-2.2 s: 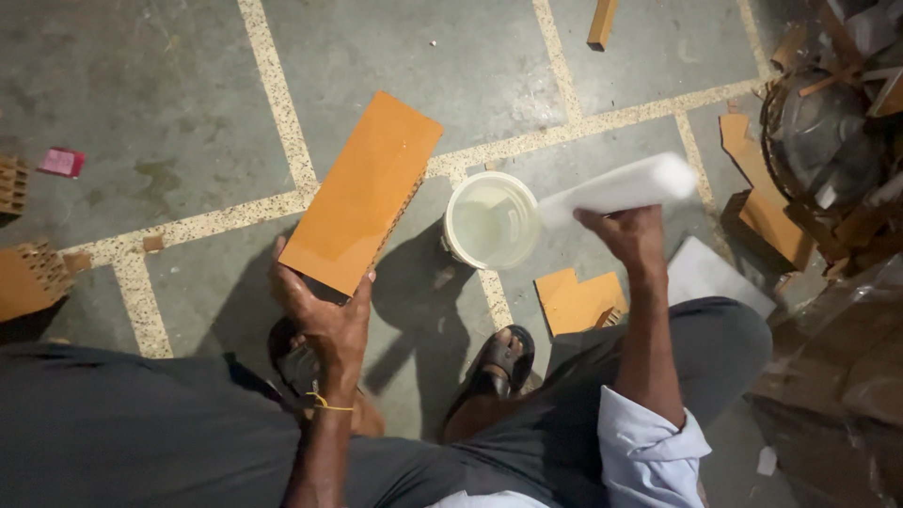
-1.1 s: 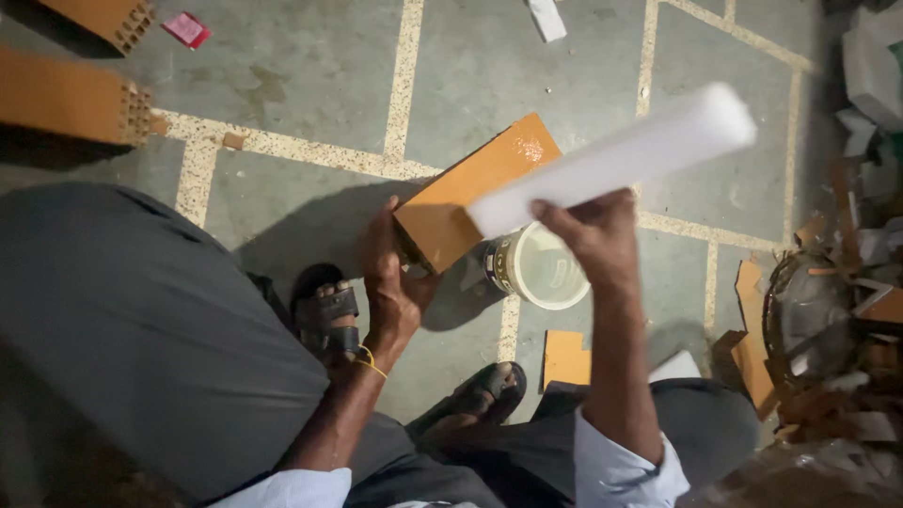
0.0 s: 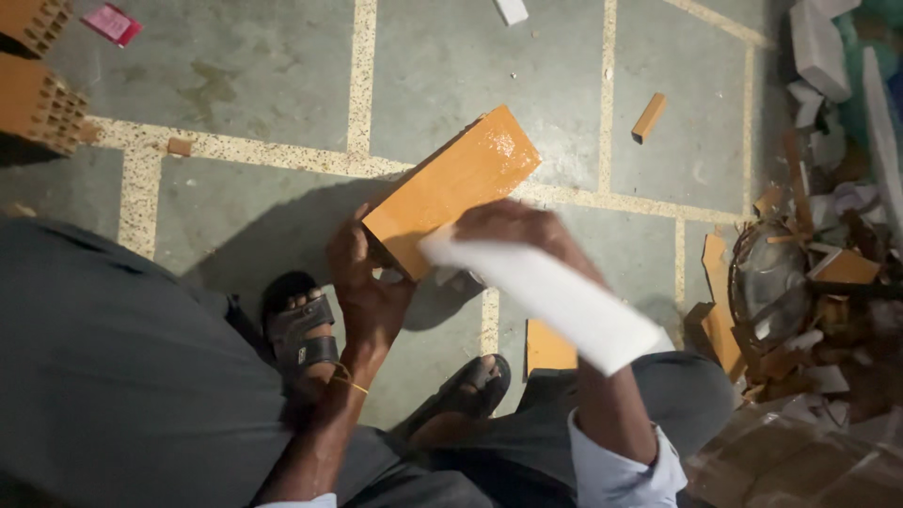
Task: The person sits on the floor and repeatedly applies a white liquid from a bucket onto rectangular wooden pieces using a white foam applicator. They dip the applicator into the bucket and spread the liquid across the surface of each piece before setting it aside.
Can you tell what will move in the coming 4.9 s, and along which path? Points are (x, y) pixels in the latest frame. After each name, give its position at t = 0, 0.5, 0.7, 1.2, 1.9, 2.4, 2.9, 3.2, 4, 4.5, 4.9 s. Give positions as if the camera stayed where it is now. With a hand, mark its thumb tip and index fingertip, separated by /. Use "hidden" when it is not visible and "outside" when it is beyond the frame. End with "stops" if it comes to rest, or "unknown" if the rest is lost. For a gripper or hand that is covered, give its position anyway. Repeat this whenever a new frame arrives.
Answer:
white foam strip applicator: (543, 294) (585, 211) (519, 284) (589, 260) (449, 299) (499, 291) (480, 312) (437, 275) (574, 100) (528, 327) (630, 243)
stack of orange rectangular pieces: (451, 189) (453, 189) (453, 181) (450, 186) (460, 173) (458, 185) (460, 181) (455, 171) (445, 196) (463, 173) (456, 182)
left hand: (420, 256)/(369, 208) (417, 252)/(367, 205) (404, 260)/(365, 206) (398, 250)/(360, 207) (419, 251)/(376, 200) (420, 264)/(372, 209) (416, 254)/(372, 203) (424, 251)/(381, 213) (416, 253)/(375, 207) (414, 248)/(375, 205) (421, 253)/(369, 204)
right hand: (506, 298)/(467, 244) (500, 205)/(493, 184) (489, 288)/(453, 247) (512, 235)/(502, 211) (416, 246)/(400, 202) (448, 268)/(439, 245) (415, 262)/(398, 229) (394, 231)/(377, 198) (464, 158)/(487, 139) (468, 298)/(452, 264) (555, 218)/(542, 193)

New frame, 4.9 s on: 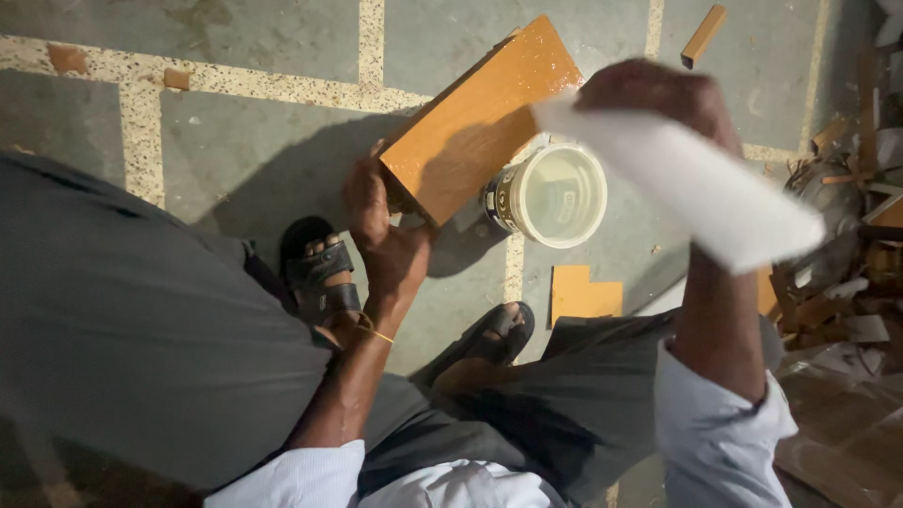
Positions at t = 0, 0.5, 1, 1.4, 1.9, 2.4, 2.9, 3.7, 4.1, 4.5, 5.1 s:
white foam strip applicator: (680, 181) (623, 228) (528, 255) (710, 177) (730, 276) (633, 229) (744, 192) (698, 221) (677, 205) (751, 221) (543, 213)
stack of orange rectangular pieces: (480, 121) (485, 116) (493, 102) (479, 132) (561, 130) (463, 89) outside (111, 123) (120, 119) stops
left hand: (442, 203)/(385, 148) (446, 203)/(389, 145) (442, 202)/(389, 142) (442, 203)/(393, 149) (509, 221)/(454, 146) (458, 194)/(358, 128) (498, 171)/(347, 40) (141, 174)/(66, 183) (198, 157)/(17, 103) (477, 233)/(401, 132) (477, 221)/(429, 154)
right hand: (592, 154)/(577, 126) (582, 228)/(523, 203) (429, 187)/(414, 146) (606, 131)/(636, 90) (681, 260)/(687, 245) (575, 232)/(577, 209) (697, 227)/(713, 207) (650, 214)/(636, 225) (654, 207)/(621, 208) (664, 216)/(679, 205) (560, 215)/(558, 199)

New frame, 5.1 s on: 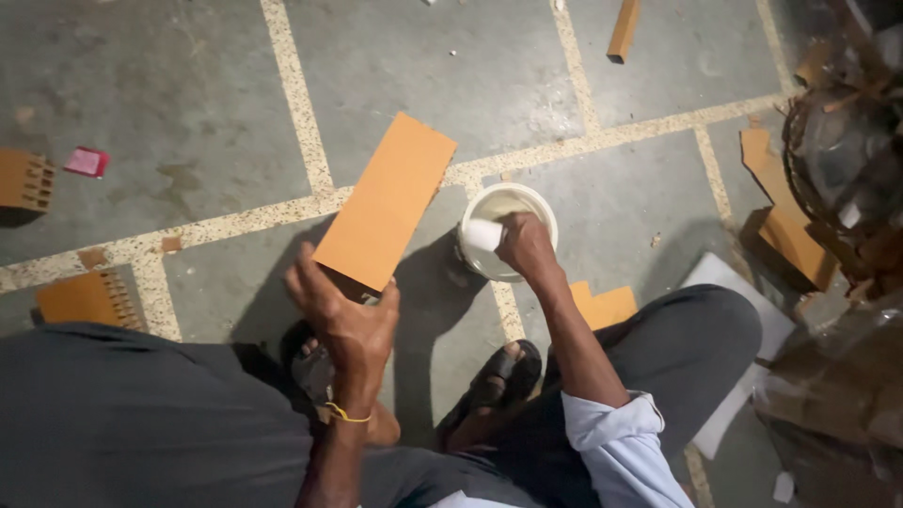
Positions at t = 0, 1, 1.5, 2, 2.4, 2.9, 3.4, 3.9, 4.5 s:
white foam strip applicator: (484, 234) (598, 188) (608, 194) (605, 199) (622, 167) (396, 240) (431, 232) (528, 121) (537, 161)
left hand: (387, 279)/(309, 245) (377, 280)/(316, 243) (371, 271)/(309, 238) (383, 271)/(311, 239) (396, 269)/(314, 231) (377, 261)/(320, 231) (384, 257)/(334, 230) (375, 262)/(326, 234) (334, 246)/(322, 241)
right hand: (499, 231)/(493, 217) (559, 216)/(562, 202) (588, 209)/(577, 208) (601, 212)/(603, 222) (607, 187)/(605, 190) (380, 237)/(377, 207) (405, 219)/(400, 181) (472, 116)/(482, 95) (495, 169)/(496, 152)

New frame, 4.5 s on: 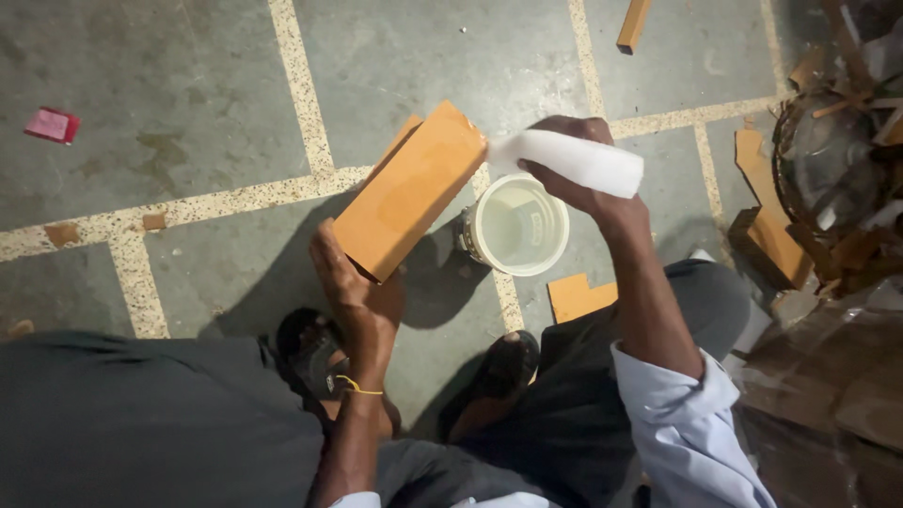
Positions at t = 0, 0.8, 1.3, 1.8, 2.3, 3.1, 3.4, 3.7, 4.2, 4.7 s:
white foam strip applicator: (567, 159) (543, 212) (578, 205) (650, 211) (616, 208) (660, 215) (651, 200) (605, 119) (533, 157) (499, 171)
left hand: (351, 234)/(332, 226) (405, 264)/(339, 215) (407, 262)/(346, 217) (406, 261)/(353, 219) (403, 262)/(339, 219) (404, 260)/(336, 216) (405, 260)/(340, 216) (396, 250)/(336, 223) (358, 240)/(338, 231) (321, 239)/(338, 239)
right hand: (522, 163)/(524, 146) (534, 228)/(538, 206) (546, 226)/(557, 206) (606, 227)/(616, 215) (609, 213)/(604, 221) (630, 217)/(629, 214) (637, 198)/(630, 204) (543, 150)/(546, 147) (492, 160)/(489, 146) (466, 177)/(457, 147)

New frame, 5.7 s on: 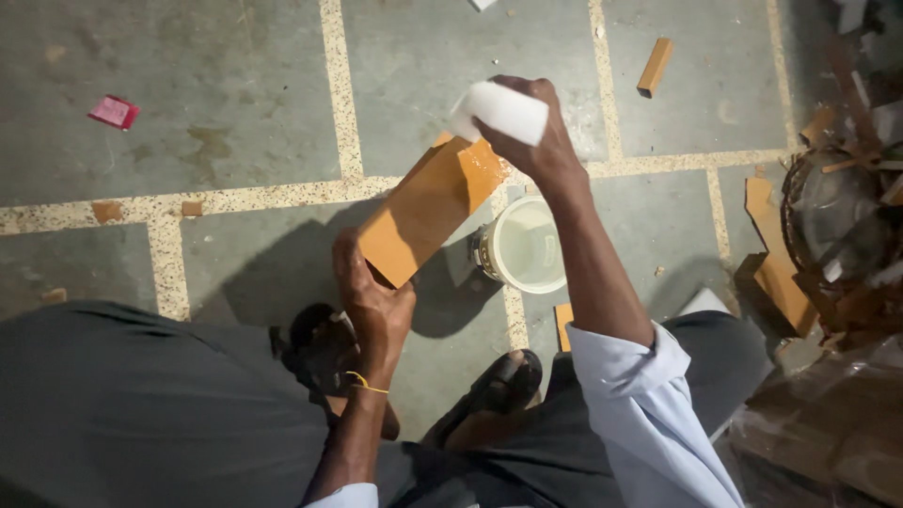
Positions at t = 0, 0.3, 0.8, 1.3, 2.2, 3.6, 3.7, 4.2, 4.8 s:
white foam strip applicator: (499, 111) (525, 86) (542, 90) (397, 127) (546, 183) (557, 164) (562, 159) (544, 141) (478, 228)
left hand: (394, 252)/(365, 229) (403, 263)/(361, 230) (407, 261)/(355, 224) (416, 256)/(358, 225) (418, 261)/(359, 222) (420, 267)/(351, 233) (421, 267)/(350, 232) (415, 266)/(350, 232) (426, 263)/(354, 226)
right hand: (479, 125)/(481, 99) (509, 126)/(516, 111) (499, 127)/(510, 110) (408, 167)/(418, 157) (503, 189)/(506, 176) (529, 171)/(535, 152) (534, 175)/(544, 156) (516, 148)/(520, 129) (445, 239)/(445, 228)

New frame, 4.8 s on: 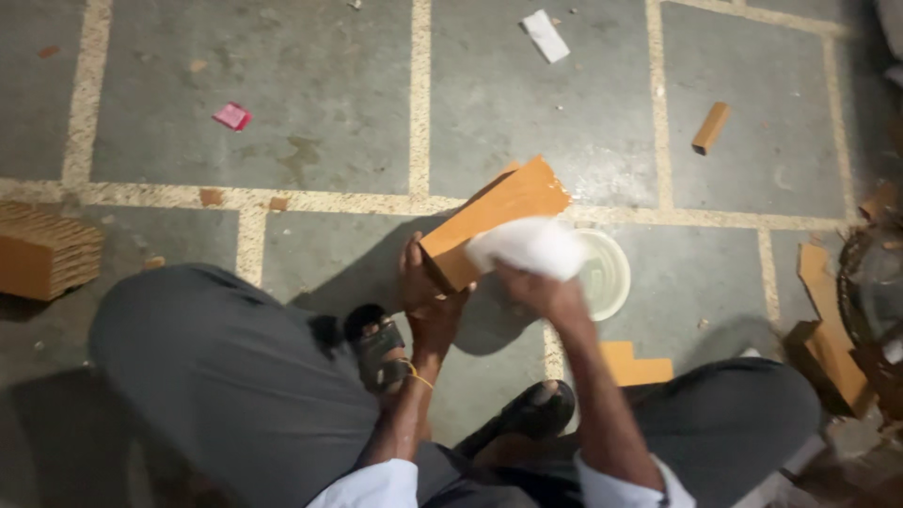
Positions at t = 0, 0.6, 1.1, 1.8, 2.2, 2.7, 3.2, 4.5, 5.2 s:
white foam strip applicator: (528, 248) (603, 195) (484, 270) (492, 298) (682, 241) (567, 271) (613, 260) (704, 282) (685, 289)
left hand: (474, 277)/(415, 235) (467, 281)/(415, 238) (455, 274)/(413, 236) (460, 278)/(416, 232) (464, 281)/(411, 233) (470, 285)/(420, 238) (465, 285)/(411, 238) (463, 282)/(406, 235) (458, 287)/(405, 244)
right hand: (495, 255)/(496, 246) (579, 197)/(587, 187) (467, 280)/(461, 254) (473, 287)/(464, 271) (629, 259)/(638, 248) (565, 281)/(563, 258) (595, 275)/(601, 257) (677, 286)/(669, 280) (673, 296)/(660, 293)

